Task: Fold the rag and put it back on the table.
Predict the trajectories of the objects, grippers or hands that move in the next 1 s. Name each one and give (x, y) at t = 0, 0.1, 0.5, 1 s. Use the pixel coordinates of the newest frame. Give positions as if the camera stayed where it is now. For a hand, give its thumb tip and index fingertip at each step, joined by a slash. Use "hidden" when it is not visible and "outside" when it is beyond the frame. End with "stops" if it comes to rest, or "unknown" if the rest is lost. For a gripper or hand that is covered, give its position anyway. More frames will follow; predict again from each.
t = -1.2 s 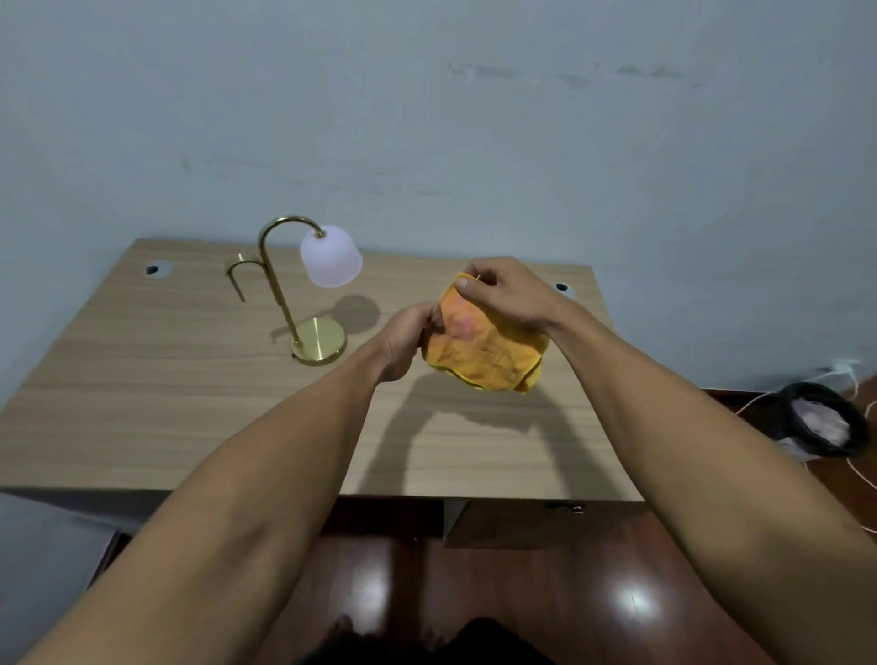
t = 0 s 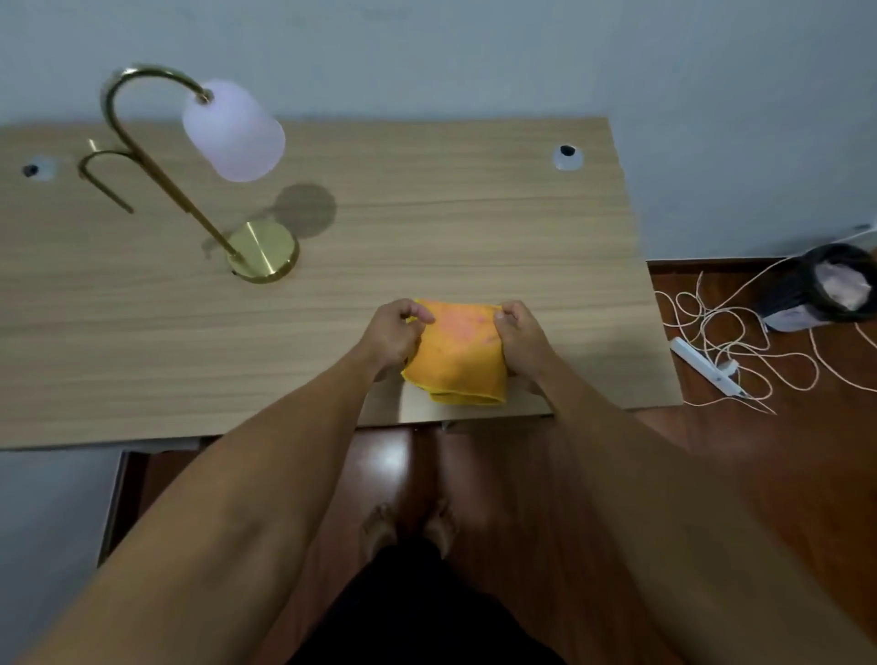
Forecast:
left hand: (415, 328)/(427, 321) (419, 326)/(430, 324) (419, 344)/(421, 320) (307, 331)/(305, 297)
right hand: (500, 318)/(495, 320) (504, 316)/(500, 310) (516, 329)/(511, 316) (417, 309)/(412, 296)

